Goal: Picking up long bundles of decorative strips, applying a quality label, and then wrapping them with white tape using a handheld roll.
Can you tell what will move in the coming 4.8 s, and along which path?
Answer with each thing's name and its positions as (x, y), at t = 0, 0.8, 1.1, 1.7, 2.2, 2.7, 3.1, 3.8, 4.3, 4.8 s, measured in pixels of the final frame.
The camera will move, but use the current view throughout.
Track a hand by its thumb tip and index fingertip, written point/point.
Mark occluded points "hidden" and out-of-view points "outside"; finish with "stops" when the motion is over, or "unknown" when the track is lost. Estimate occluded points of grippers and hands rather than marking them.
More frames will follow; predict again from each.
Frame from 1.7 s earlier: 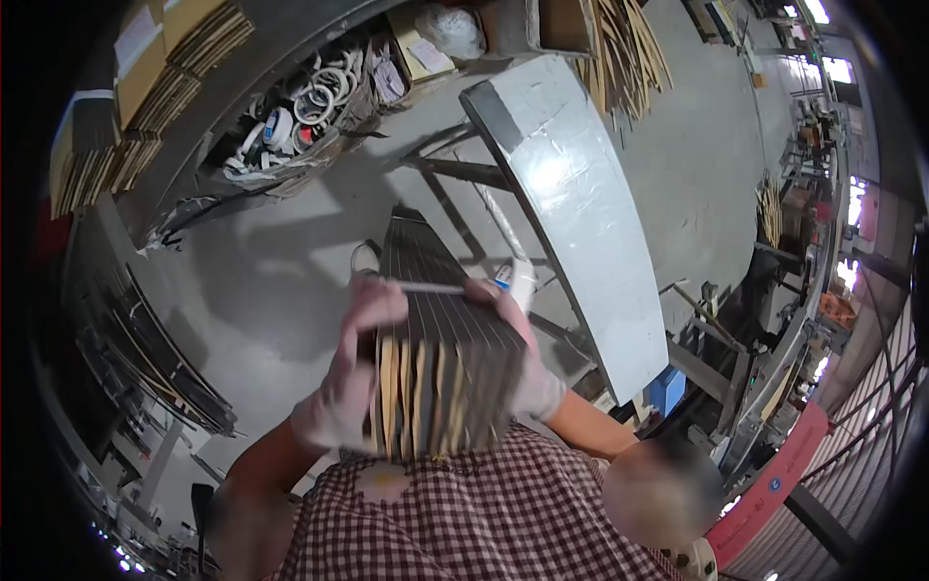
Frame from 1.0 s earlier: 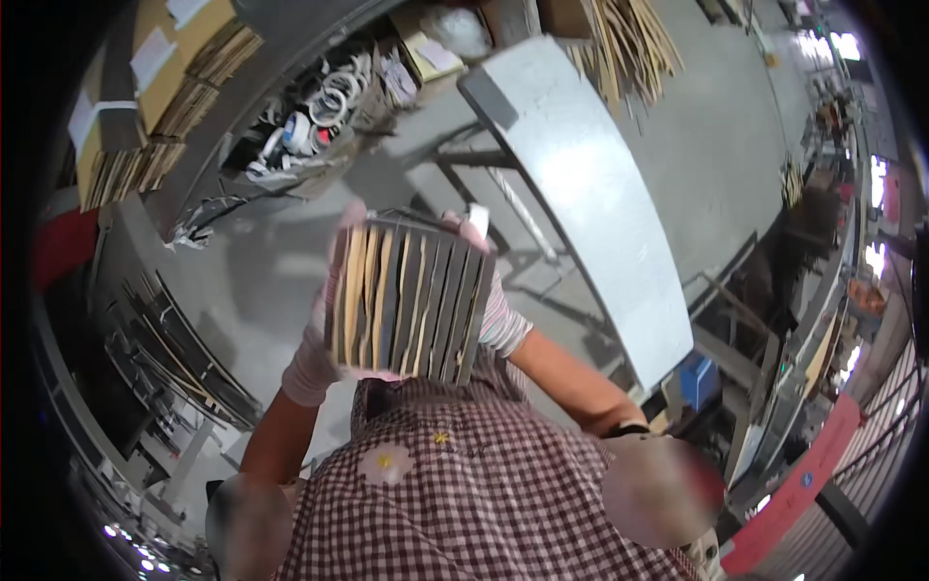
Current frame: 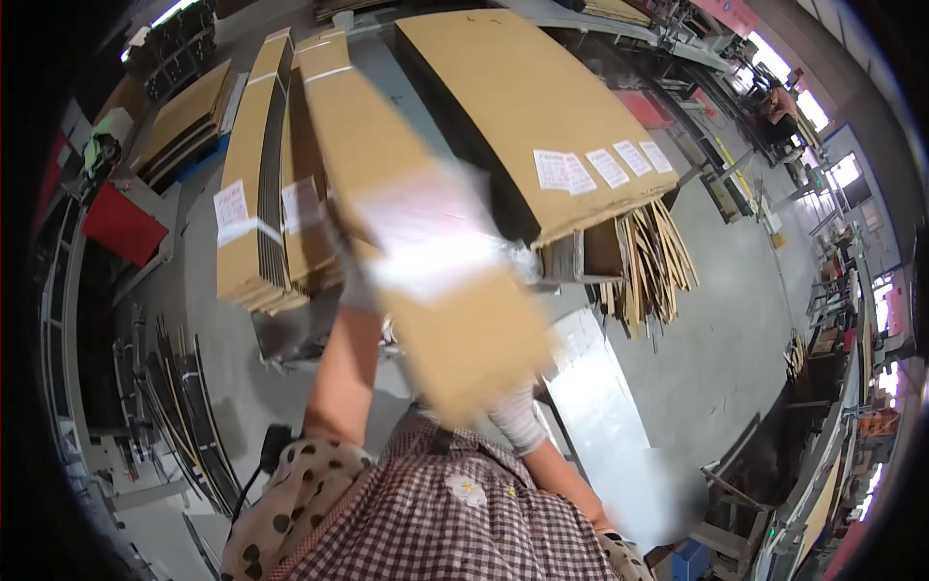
long bundle of tan and dark strips: (374, 153) (281, 112) (281, 112) (281, 112) (281, 112) (281, 112) (281, 112) hidden hidden hidden
long bundle of tan and dark strips: (472, 94) (472, 94) (472, 94) (485, 114) (495, 129) (529, 171) (540, 185) (541, 184) (555, 176) (555, 176)
roll of white tape: hidden hidden (655, 331) (525, 264) (533, 282) (605, 283) (606, 305) (621, 256) (614, 246) (612, 248)
white-topped metal bench: (607, 421) (610, 418) (639, 387) stops
left hand: (326, 211)/(379, 178) (550, 193)/(546, 172) (552, 188)/(543, 166) (508, 168)/(502, 171) (521, 194)/(514, 199) (567, 264)/(543, 255) (576, 269)/(546, 259) (566, 259)/(539, 250) (604, 273)/(596, 255) (604, 273)/(601, 259)
right hand: (502, 392)/(515, 365) (636, 394)/(630, 414) (649, 328)/(642, 329) (552, 249)/(532, 238) (557, 261)/(539, 258) (593, 305)/(583, 297) (610, 302)/(602, 296) (620, 272)/(626, 237) (604, 283)/(604, 230) (599, 287)/(609, 230)

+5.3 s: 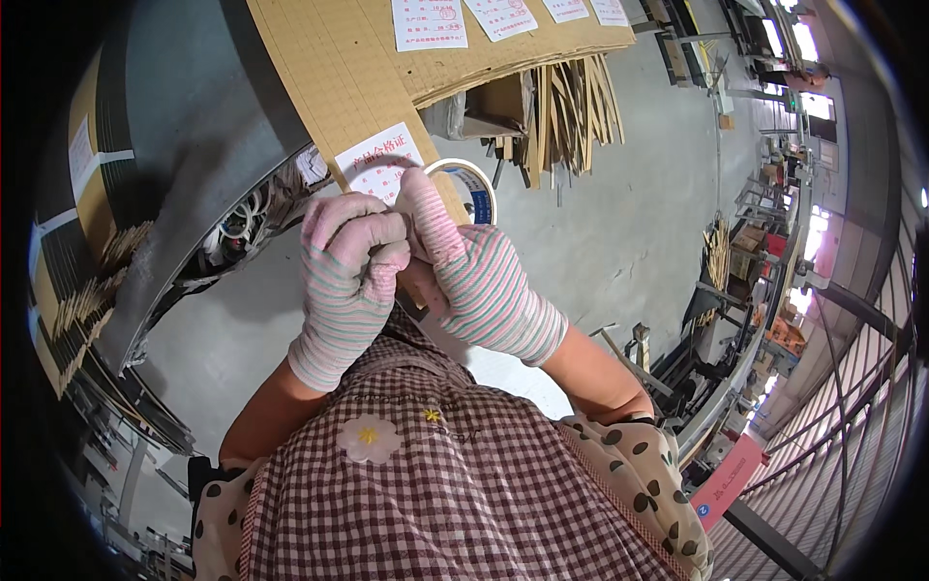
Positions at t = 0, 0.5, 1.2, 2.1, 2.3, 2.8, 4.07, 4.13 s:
long bundle of tan and dark strips: (319, 58) (319, 58) (291, 71) (336, 73) (370, 126) (396, 216) (399, 195) (403, 199)
roll of white tape: (457, 196) (499, 167) (306, 222) (454, 145) (482, 232) (469, 174) (406, 164) (466, 150)
left hand: (409, 247)/(397, 229) (312, 241)/(311, 235) (321, 215)/(340, 200) (336, 151)/(304, 131) (388, 258)/(373, 233) (323, 244)/(324, 249) (404, 204)/(399, 165) (399, 212)/(395, 171)
right hand: (417, 269)/(420, 166) (472, 182)/(480, 166) (377, 257)/(420, 166) (438, 169)/(432, 163) (499, 249)/(484, 242) (433, 215)/(439, 199) (392, 236)/(387, 195) (429, 202)/(427, 181)

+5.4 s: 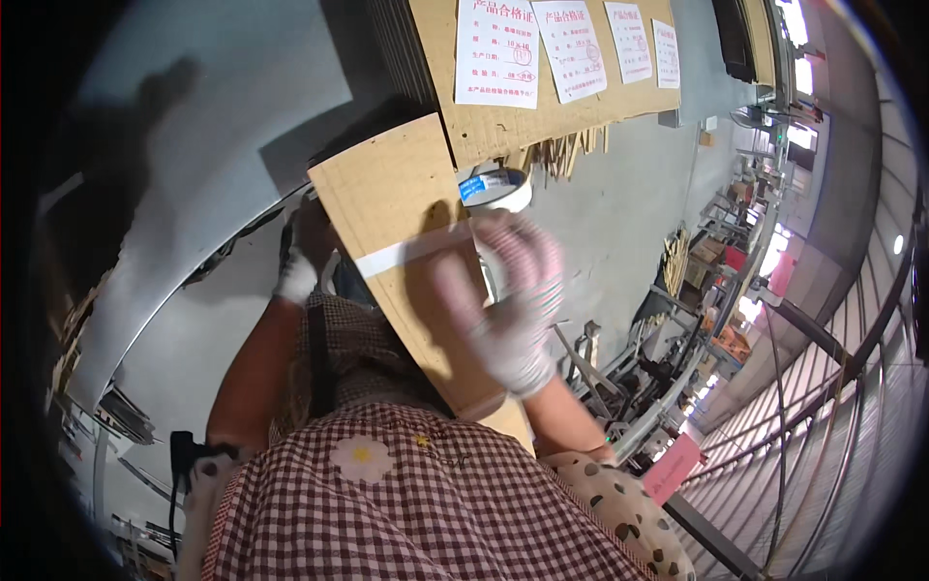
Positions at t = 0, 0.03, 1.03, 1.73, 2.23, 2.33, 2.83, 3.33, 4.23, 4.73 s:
long bundle of tan and dark strips: (486, 404) (480, 404) (499, 408) (464, 364) (476, 434) (499, 471) (378, 501) (405, 558) (345, 479) (337, 485)
roll of white tape: (495, 193) (495, 193) (511, 228) (559, 420) hidden hidden hidden (444, 538) (406, 448) (381, 459)
left hand: (354, 221)/(359, 202) (359, 222)/(366, 205) (410, 260)/(423, 217) (491, 434)/(511, 422) (488, 486)/(546, 438) (451, 496)/(528, 453) (364, 525)/(332, 481) (397, 565)/(381, 541) (305, 484)/(310, 426) (314, 491)/(310, 480)
right hand: (435, 261)/(481, 214) (404, 292)/(460, 229) (467, 268)/(455, 243) (574, 430)/(584, 405) (575, 488)/(585, 458) (585, 501)/(597, 477) (386, 520)/(414, 434) (418, 575)/(451, 517) (354, 496)/(370, 431) (350, 502)/(361, 449)

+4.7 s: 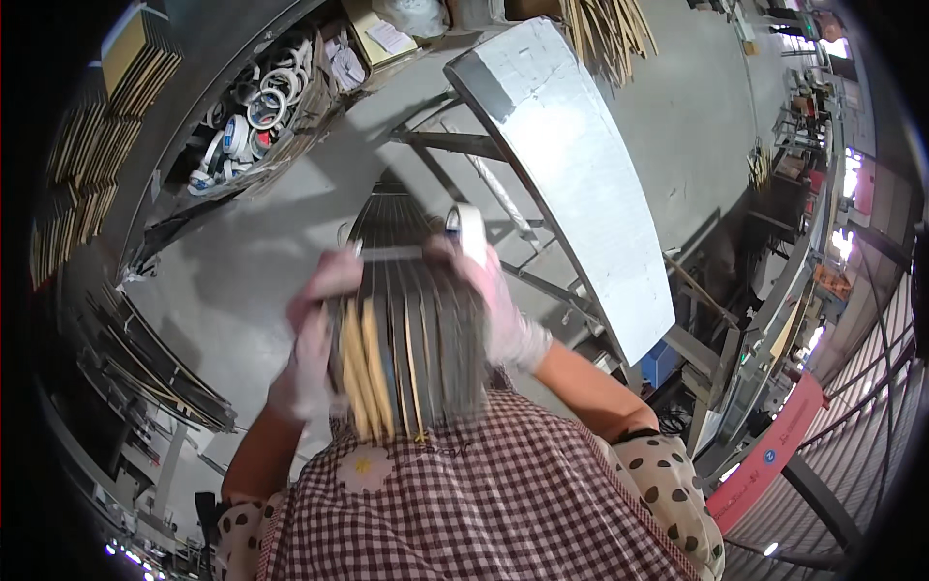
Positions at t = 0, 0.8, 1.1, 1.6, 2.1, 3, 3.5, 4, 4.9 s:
long bundle of tan and dark strips: (404, 327) (574, 238) (626, 54) (536, 107) (529, 112) (510, 82) (557, 123) (532, 98) hidden
roll of white tape: (466, 235) hidden hidden hidden outside outside outside hidden hidden
left hand: (372, 354)/(359, 315) (612, 303)/(614, 292) (657, 169)/(639, 128) (406, 37)/(376, 43) (259, 18)/(253, 13) (249, 18)/outside (275, 14)/(259, 10) (271, 38)/(317, 16) (148, 78)/(204, 27)
right hand: (421, 355)/(435, 234) (850, 409)/(849, 354) (800, 362)/(794, 317) (721, 318)/(708, 296) (340, 43)/(319, 12) (265, 19)/outside (478, 15)/outside (723, 319)/(705, 329) (155, 42)/(201, 43)

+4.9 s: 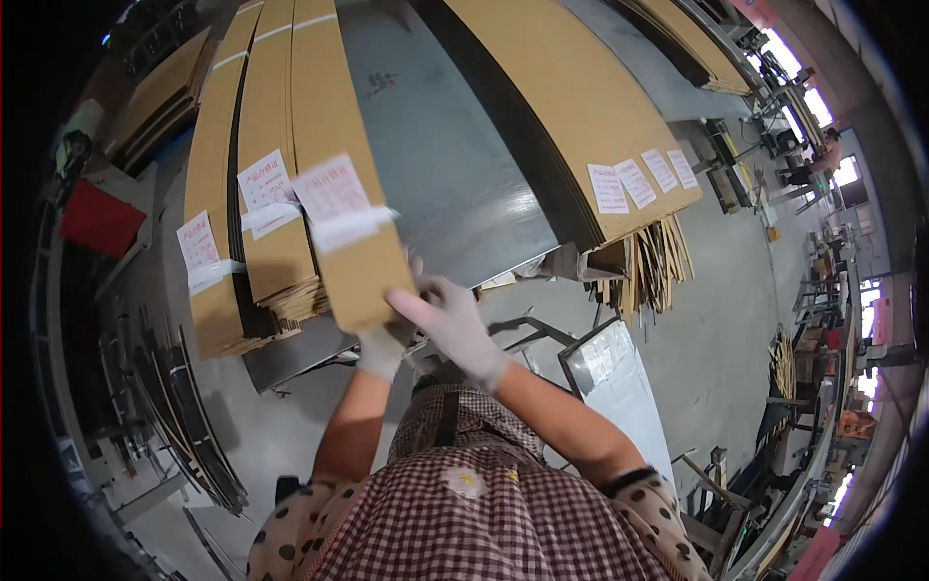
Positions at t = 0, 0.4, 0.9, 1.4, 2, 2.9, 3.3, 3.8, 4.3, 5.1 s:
long bundle of tan and dark strips: (328, 123) (280, 95) (280, 95) (280, 95) (280, 95) (280, 95) (280, 95) (280, 95) hidden hidden
long bundle of tan and dark strips: (530, 87) (530, 87) (530, 87) (530, 87) (549, 99) (586, 184) (597, 195) (626, 202) (626, 202) (618, 211)
roll of white tape: hidden (578, 310) (610, 285) (632, 267) (571, 265) (632, 245) (682, 272) (682, 268) (657, 274) (540, 321)
white-topped metal bench: (627, 414) (627, 414) (624, 416) (689, 376) stops
left hand: (358, 280)/(400, 255) (428, 330)/(455, 320) (595, 213)/(595, 189) (620, 203)/(621, 178) (609, 239)/(623, 210) (611, 249)/(589, 238) (621, 274)/(580, 266) (672, 295)/(667, 282) (564, 307)/(564, 303) (542, 316)/(544, 309)
right hand: (407, 298)/(422, 299) (564, 339)/(560, 318) (645, 394)/(634, 407) (638, 269)/(624, 262) (599, 251)/(579, 236) (631, 268)/(599, 263) (702, 312)/(672, 251) (678, 348)/(676, 253) (654, 283)/(652, 269) (615, 324)/(642, 272)

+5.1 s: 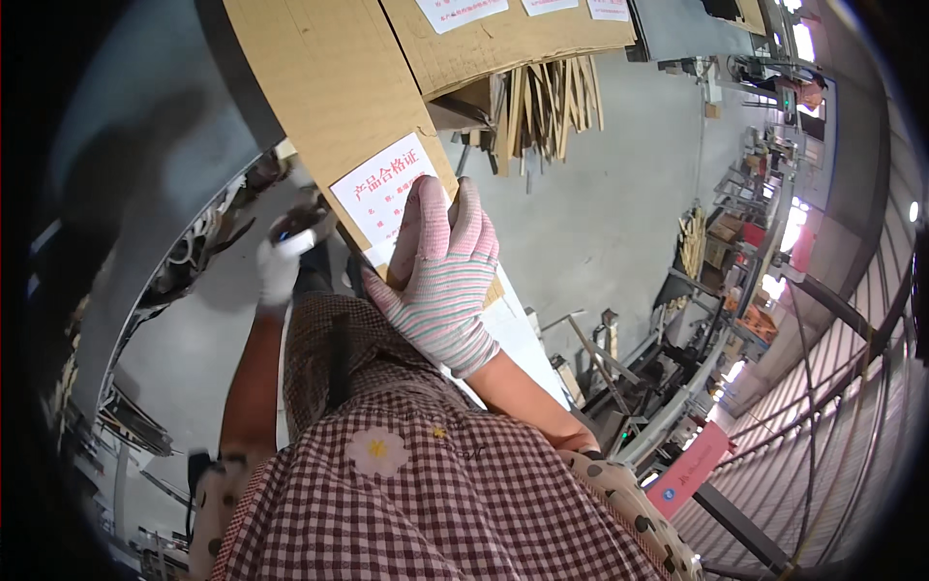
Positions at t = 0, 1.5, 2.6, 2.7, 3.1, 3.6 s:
long bundle of tan and dark strips: (322, 65) (389, 218) (395, 223) (384, 223) (400, 219) (465, 341)
roll of white tape: (298, 232) (396, 242) (325, 282) (382, 229) (440, 233) (491, 238)
left hand: (298, 226)/(308, 208) (341, 281)/(335, 272) (317, 254)/(325, 227) (370, 217)/(363, 196) (404, 249)/(399, 189) (385, 300)/(375, 286)
right hand: (370, 275)/(421, 180) (410, 295)/(392, 267) (363, 251)/(415, 151) (359, 253)/(407, 139) (457, 185)/(451, 168) (505, 254)/(476, 246)

